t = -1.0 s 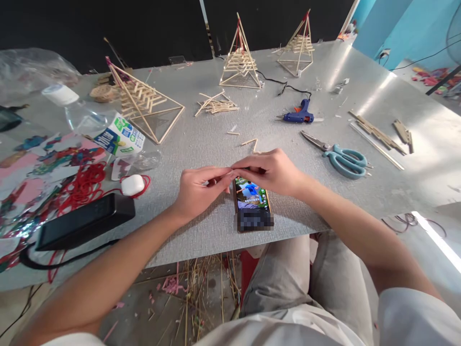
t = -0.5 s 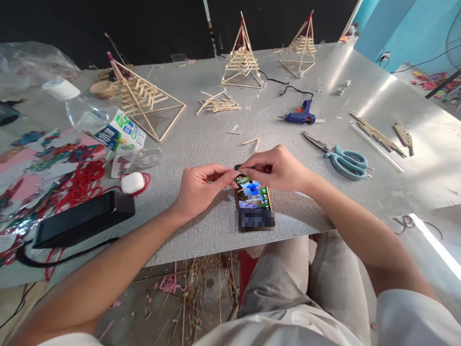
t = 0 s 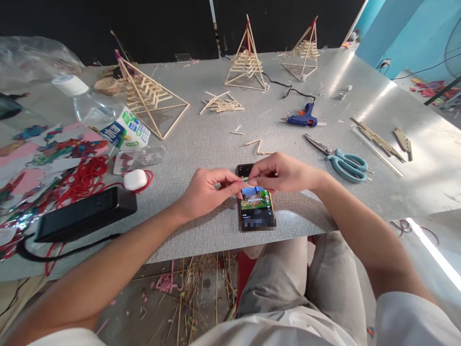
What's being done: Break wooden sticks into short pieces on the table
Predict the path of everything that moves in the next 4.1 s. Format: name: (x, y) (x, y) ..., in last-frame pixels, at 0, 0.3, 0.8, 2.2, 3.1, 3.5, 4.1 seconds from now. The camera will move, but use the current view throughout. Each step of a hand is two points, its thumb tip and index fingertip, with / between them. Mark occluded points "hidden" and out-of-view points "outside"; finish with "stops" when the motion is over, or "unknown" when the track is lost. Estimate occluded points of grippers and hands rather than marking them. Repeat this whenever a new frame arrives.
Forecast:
short wooden stick: (246, 183) (244, 180) (241, 173) (237, 175) (239, 170) (237, 171) (241, 176)
left hand: (247, 184)/(243, 192) (247, 180)/(242, 186) (243, 171)/(236, 179) (243, 181)/(234, 194) (239, 170)/(238, 188) (243, 173)/(235, 192) (244, 180)/(240, 197)
right hand: (249, 187)/(253, 192) (246, 186)/(249, 188) (244, 180)/(236, 172) (243, 177)/(242, 174) (244, 174)/(240, 173) (246, 172)/(237, 174) (246, 173)/(244, 177)

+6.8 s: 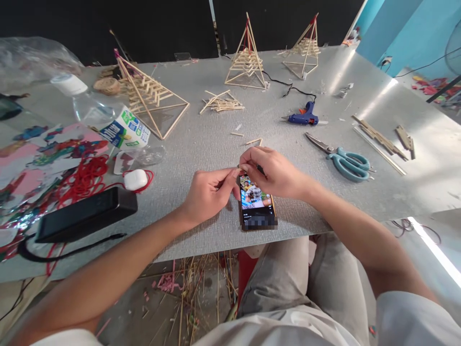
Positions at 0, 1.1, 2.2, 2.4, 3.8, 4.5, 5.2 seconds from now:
left hand: (241, 173)/(237, 197) (240, 175)/(235, 200) (240, 171)/(246, 183) (239, 172)/(246, 182) (238, 169)/(248, 176) (238, 171)/(242, 181) (242, 172)/(243, 180)

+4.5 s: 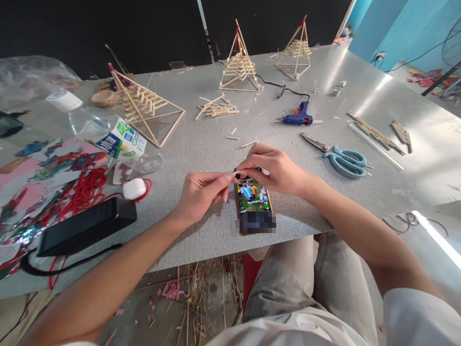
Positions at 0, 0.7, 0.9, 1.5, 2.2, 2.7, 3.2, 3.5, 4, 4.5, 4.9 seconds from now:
left hand: (233, 175)/(238, 184) (236, 176)/(238, 183) (236, 173)/(237, 182) (236, 174)/(241, 182) (234, 175)/(242, 181) (237, 179)/(239, 188) (235, 179)/(244, 185) (236, 177)/(243, 184) (238, 179)/(241, 184) (230, 220)/(223, 226) (216, 159)/(210, 192)

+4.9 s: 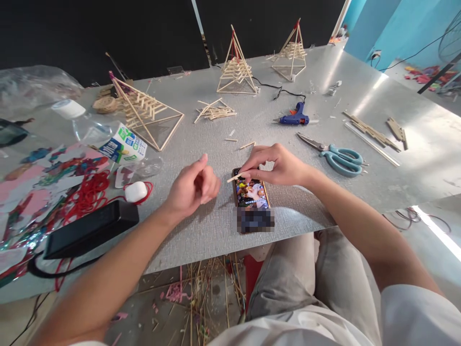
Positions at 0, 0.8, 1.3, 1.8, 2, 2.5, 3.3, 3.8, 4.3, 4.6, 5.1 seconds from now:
left hand: (214, 161)/(209, 193) (235, 181)/(238, 192) (234, 176)/(238, 189) (236, 180)/(238, 191) (235, 180)/(233, 193) (235, 181)/(224, 197) (234, 180)/(223, 192) (236, 180)/(232, 194) (235, 181)/(229, 198) stops

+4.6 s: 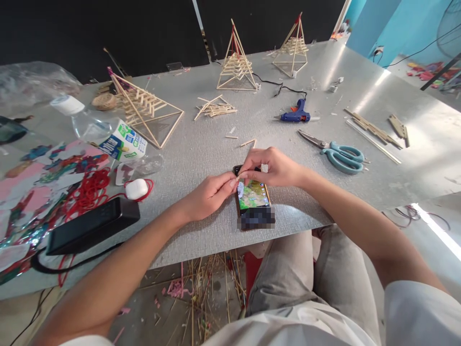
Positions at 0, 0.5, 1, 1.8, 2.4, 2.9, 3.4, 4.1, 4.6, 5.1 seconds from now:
short wooden stick: (238, 178) (238, 178) (238, 177) (233, 176) (234, 177) (235, 177) (233, 177) (234, 176) (233, 174) (232, 171)
right hand: (239, 178)/(242, 180) (236, 179)/(240, 181) (236, 180)/(242, 182) (229, 180)/(239, 182) (230, 176)/(240, 182) (232, 178)/(241, 182) (230, 178)/(238, 182) (229, 180)/(238, 183) (228, 181)/(238, 185) (228, 173)/(233, 181)

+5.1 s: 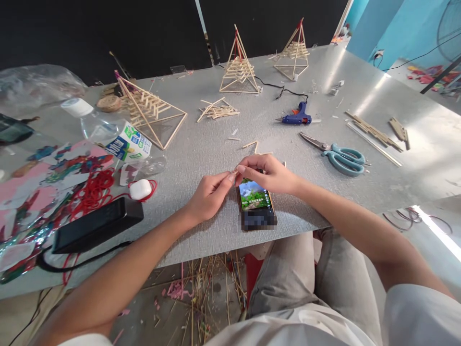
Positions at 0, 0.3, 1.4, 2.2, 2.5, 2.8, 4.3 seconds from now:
short wooden stick: (235, 172) (233, 172) (197, 147) (237, 169) (239, 170) (240, 176) (242, 186)
left hand: (235, 175)/(227, 194) (231, 176)/(221, 193) (202, 145)/(205, 166) (241, 175)/(244, 183) (238, 173)/(239, 173) (240, 179)/(242, 182) (244, 189)/(245, 190)
right hand: (231, 174)/(236, 182) (231, 178)/(234, 179) (264, 197)/(241, 157) (243, 173)/(237, 174) (244, 171)/(242, 174) (242, 175)/(243, 177) (240, 179)/(237, 182)

